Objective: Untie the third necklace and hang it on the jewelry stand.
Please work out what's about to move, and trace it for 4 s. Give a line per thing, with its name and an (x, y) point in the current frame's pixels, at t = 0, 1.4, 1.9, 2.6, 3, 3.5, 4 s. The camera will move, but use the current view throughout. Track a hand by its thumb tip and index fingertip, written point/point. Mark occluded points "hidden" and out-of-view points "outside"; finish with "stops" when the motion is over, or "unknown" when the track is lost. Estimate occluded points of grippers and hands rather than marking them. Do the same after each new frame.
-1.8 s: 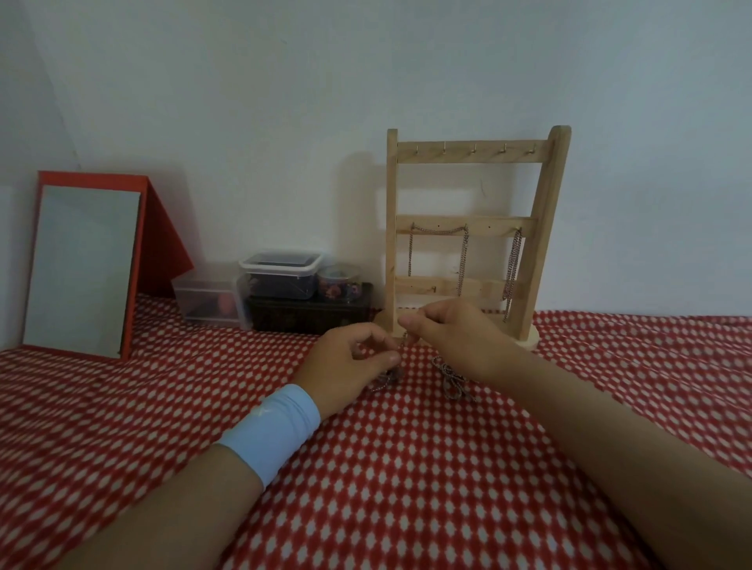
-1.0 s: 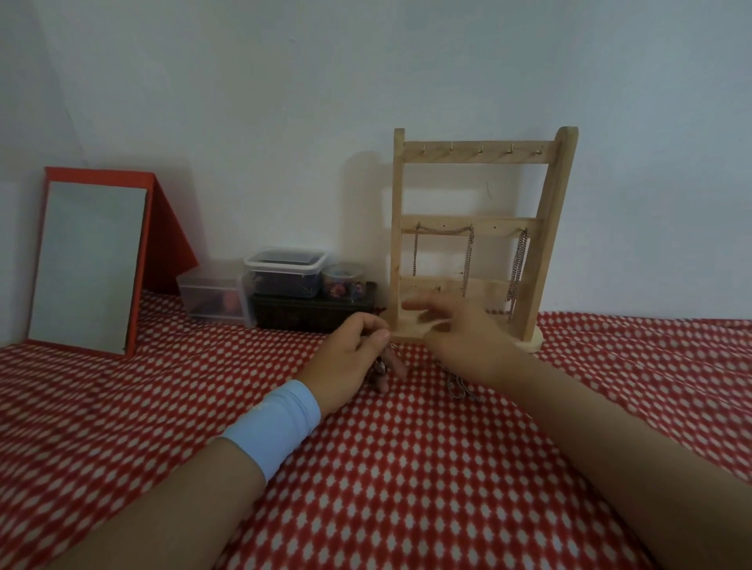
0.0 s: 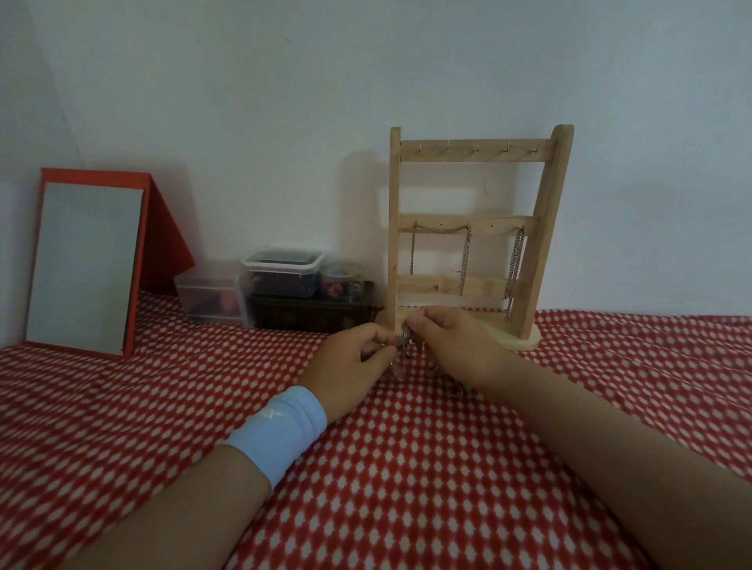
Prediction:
silver chain necklace with leaf pendant: (444, 376) (452, 374) (450, 378) (454, 376) (459, 365) (448, 369) (457, 364)
thin necklace with round dark pendant: (404, 347) (361, 349) (372, 374) (364, 375) stops
left hand: (392, 347)/(400, 346) (344, 320)/(347, 336) (387, 335)/(394, 336) (408, 336)/(418, 320) (356, 288)/(377, 299) (419, 279)/(420, 302) (408, 301)/(420, 295)
right hand: (409, 314)/(406, 340) (404, 322)/(409, 346) (397, 330)/(396, 337) (410, 322)/(412, 347) (429, 320)/(427, 325) (456, 394)/(470, 394) (446, 326)/(427, 308)

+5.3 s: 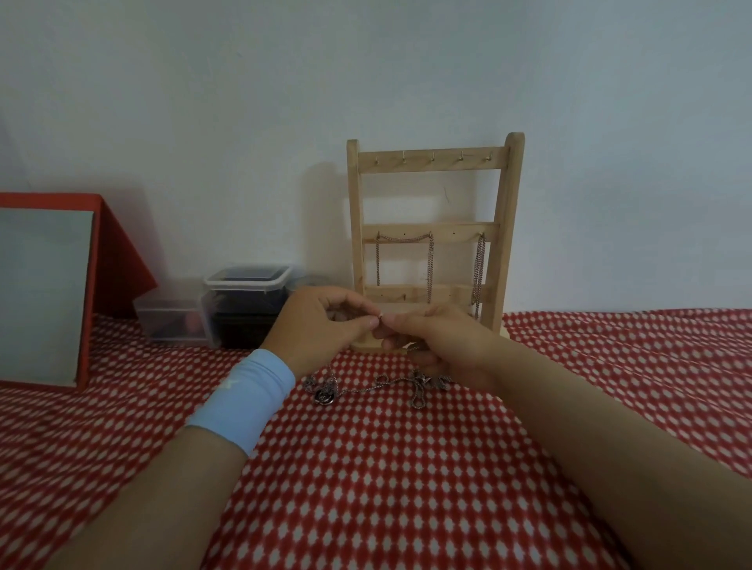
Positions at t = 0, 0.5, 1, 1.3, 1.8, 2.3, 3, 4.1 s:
left hand: (374, 321)/(379, 313) (375, 323)/(383, 315) (383, 323)/(389, 313) (379, 322)/(385, 314) (387, 324)/(391, 312) (381, 320)/(387, 310) (384, 326)/(386, 314) (384, 335)/(395, 331)
right hand: (386, 317)/(374, 336) (386, 323)/(379, 334) (389, 316)/(387, 330) (384, 318)/(379, 330) (389, 319)/(391, 329) (388, 316)/(389, 329) (388, 318)/(391, 329) (398, 330)/(394, 318)

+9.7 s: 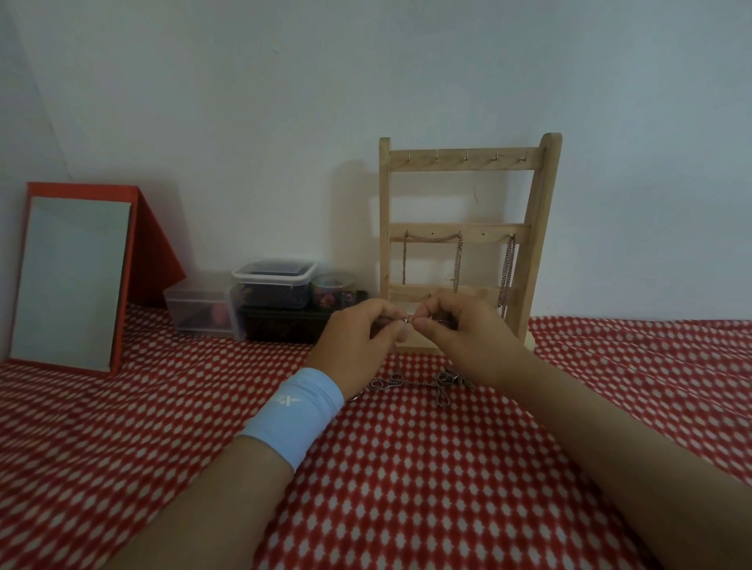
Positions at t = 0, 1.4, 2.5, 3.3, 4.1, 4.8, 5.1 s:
silver chain necklace with leaf pendant: (439, 380) (420, 350) (404, 319) (440, 278) (445, 287) (412, 312) (411, 309)
left hand: (401, 319)/(411, 322) (354, 212)/(369, 224) (358, 312)/(357, 335) (412, 325)/(418, 326) (449, 299)/(455, 299) (436, 254)/(474, 265) (411, 220)/(441, 212)
right hand: (416, 317)/(413, 323) (427, 406)/(404, 358) (433, 325)/(424, 334) (463, 271)/(462, 257) (442, 269)/(445, 234) (445, 267)/(431, 269) (417, 285)/(389, 307)

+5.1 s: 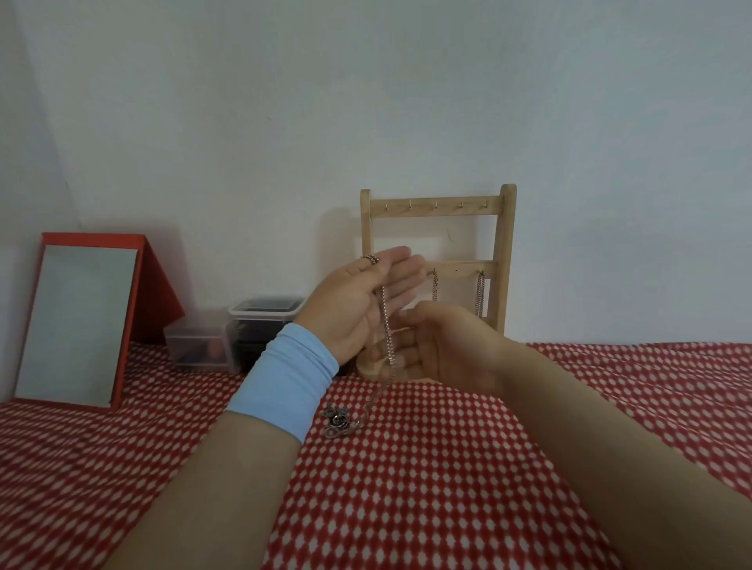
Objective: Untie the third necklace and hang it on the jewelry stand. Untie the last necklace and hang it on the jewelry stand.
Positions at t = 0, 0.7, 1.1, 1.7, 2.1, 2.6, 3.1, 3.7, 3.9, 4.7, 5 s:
silver chain necklace with leaf pendant: (389, 341) (423, 368) (427, 363) (397, 334) (407, 339) (410, 291) (393, 311) (414, 286) (402, 280) (440, 289) (439, 310)
left hand: (387, 262)/(412, 255) (364, 363)/(352, 382) (410, 335)/(403, 365) (375, 299)/(382, 318) (392, 332)/(388, 348) (400, 304)/(406, 315) (341, 173)/(344, 181) (318, 142)/(321, 127) (325, 117)/(332, 114) (432, 176)/(435, 198) (426, 184)/(437, 206)
right hand: (394, 320)/(370, 340) (407, 351)/(400, 372) (404, 341)/(401, 361) (422, 358)/(425, 355) (428, 343)/(429, 349) (411, 289)/(410, 276) (417, 239)/(417, 249) (436, 220)/(472, 207) (444, 206)/(453, 205) (431, 183)/(430, 159) (418, 192)/(403, 206)

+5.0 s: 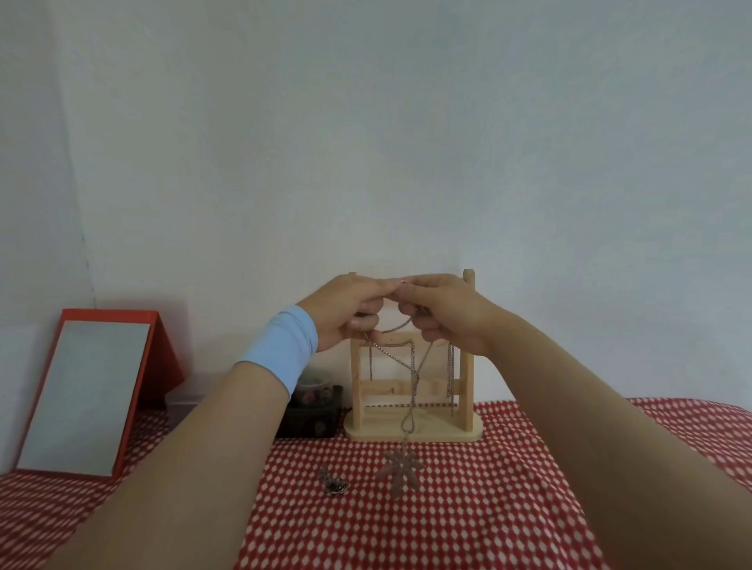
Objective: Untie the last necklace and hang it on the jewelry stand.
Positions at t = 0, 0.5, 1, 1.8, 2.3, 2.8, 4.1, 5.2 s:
silver chain necklace with leaf pendant: (411, 382) (411, 341) (420, 316) (412, 345) stops
thin necklace with round dark pendant: (333, 482) (333, 482) (333, 482) (333, 482) (333, 482) hidden (347, 466) (372, 412)
left hand: (398, 283)/(407, 298) (377, 293)/(375, 307) (383, 281)/(388, 294) (405, 326)/(406, 336) (395, 362)/(402, 373) (399, 417)/(405, 422) (369, 447)/(367, 449) (372, 401)/(376, 404)
right hand: (393, 288)/(381, 296) (427, 290)/(449, 303) (442, 273)/(435, 286) (418, 329)/(416, 340) (405, 374)/(418, 392) (422, 423)/(412, 423) (369, 437)/(361, 434) (376, 406)/(367, 399)

